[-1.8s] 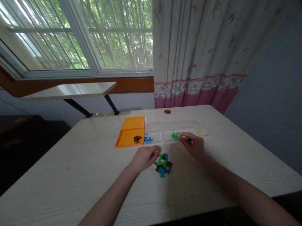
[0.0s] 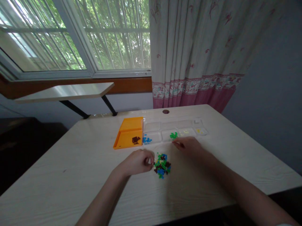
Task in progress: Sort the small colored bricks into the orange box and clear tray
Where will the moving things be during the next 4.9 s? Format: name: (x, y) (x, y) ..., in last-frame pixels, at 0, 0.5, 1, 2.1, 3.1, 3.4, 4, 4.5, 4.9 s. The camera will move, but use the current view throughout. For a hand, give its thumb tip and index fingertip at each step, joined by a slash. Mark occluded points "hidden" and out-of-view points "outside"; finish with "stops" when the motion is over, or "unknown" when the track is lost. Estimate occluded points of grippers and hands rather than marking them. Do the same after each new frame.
small cream brick: hidden hidden hidden (167, 150) (176, 140) (176, 140) (189, 128) hidden hidden
left hand: (149, 166)/(152, 166) (162, 153)/(162, 153) (165, 155)/(163, 155) (159, 152)/(161, 152) (156, 154)/(158, 152) (156, 154)/(156, 155) stops
right hand: (176, 142)/(175, 143) (166, 154)/(162, 150) (166, 155)/(164, 153) (169, 150)/(168, 150) (177, 141)/(176, 141) (177, 140)/(176, 140) (192, 129)/(190, 128) (172, 144)/(170, 145) (168, 150)/(167, 151)

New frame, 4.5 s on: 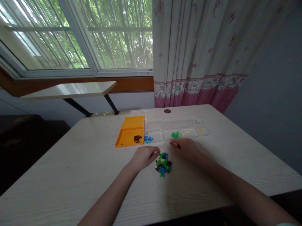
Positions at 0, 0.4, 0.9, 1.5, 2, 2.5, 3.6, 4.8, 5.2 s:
right hand: (173, 144)/(171, 144) (169, 149)/(168, 151) (165, 153)/(165, 151) (166, 153)/(165, 152) (176, 141)/(174, 140) (177, 139)/(175, 139) (172, 144)/(169, 143) (178, 138)/(177, 135) (179, 138)/(178, 135)

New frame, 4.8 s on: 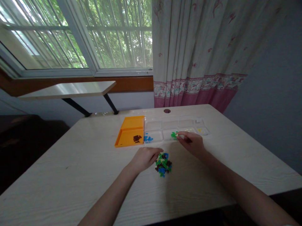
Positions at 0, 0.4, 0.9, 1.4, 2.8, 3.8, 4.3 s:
small cream brick: (178, 136) (178, 136) (182, 130) hidden hidden hidden hidden
small cream brick: hidden hidden hidden hidden (164, 150) (179, 137) (186, 129)
right hand: (178, 137)/(177, 135) (178, 138)/(177, 135) (183, 132)/(183, 130) (180, 136)/(178, 135) (167, 152)/(166, 151) (179, 137)/(178, 137) (187, 129)/(187, 129)

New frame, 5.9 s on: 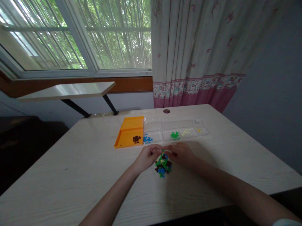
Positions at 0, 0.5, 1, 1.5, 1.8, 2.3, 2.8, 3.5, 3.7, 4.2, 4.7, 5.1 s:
small green brick: (163, 151) (163, 152) (164, 152) (171, 142) (172, 141) (173, 139) (177, 131) hidden hidden hidden hidden hidden
small brown brick: hidden hidden hidden hidden hidden hidden hidden (163, 151) (163, 150) (157, 143) (153, 141) (149, 137)
left hand: (163, 150)/(163, 153) (164, 152)/(163, 153) (163, 151)/(163, 152) (160, 158)/(165, 156) (161, 158)/(165, 156) (161, 157)/(164, 156) (161, 153)/(162, 154) (161, 153)/(162, 151) (161, 153)/(162, 149) (155, 146)/(155, 143) (151, 143)/(151, 140) (147, 139)/(147, 137)
right hand: (165, 153)/(163, 149) (165, 154)/(164, 151) (166, 152)/(164, 150) (173, 143)/(171, 141) (174, 142)/(173, 140) (175, 141)/(174, 139) (178, 133)/(178, 131) (166, 153)/(165, 151) (166, 152)/(165, 150) (170, 153)/(166, 151) (171, 156)/(166, 155) (171, 157)/(168, 157)

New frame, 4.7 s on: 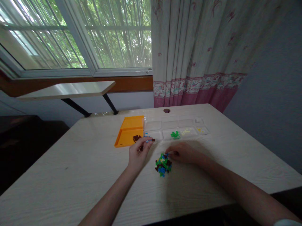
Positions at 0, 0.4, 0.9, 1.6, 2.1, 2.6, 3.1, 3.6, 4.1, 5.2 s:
small brown brick: (153, 140) (149, 136) (139, 137) hidden hidden hidden hidden hidden hidden hidden
long blue brick: hidden hidden (167, 154) (165, 153) (164, 152) (154, 139) (153, 138) (153, 137) (149, 135) hidden
left hand: (151, 142)/(151, 140) (147, 139)/(147, 136) (137, 135)/(135, 133) (161, 154)/(163, 153) (160, 153)/(163, 152) (152, 142)/(152, 140) (151, 141)/(151, 139) (151, 141)/(151, 139) (148, 137)/(147, 138) (164, 155)/(164, 155)

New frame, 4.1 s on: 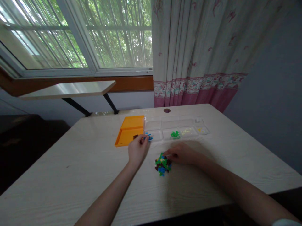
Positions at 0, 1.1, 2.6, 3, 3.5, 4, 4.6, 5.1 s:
long brown brick: hidden (164, 152) (151, 138) (144, 133) (138, 138) (131, 142) stops
small blue brick: hidden hidden hidden hidden (167, 152) (165, 150) (160, 146) (152, 138)
left hand: (148, 137)/(147, 138) (164, 155)/(164, 154) (149, 141)/(149, 139) (142, 137)/(143, 135) (143, 138)/(141, 140) (162, 154)/(164, 151) (157, 148)/(158, 145) (150, 141)/(150, 138)
right hand: (170, 157)/(164, 157) (167, 154)/(166, 152) (170, 154)/(166, 153) (171, 156)/(168, 155) (170, 154)/(169, 154) (166, 151)/(166, 152) (168, 152)/(165, 150) (169, 154)/(166, 152)

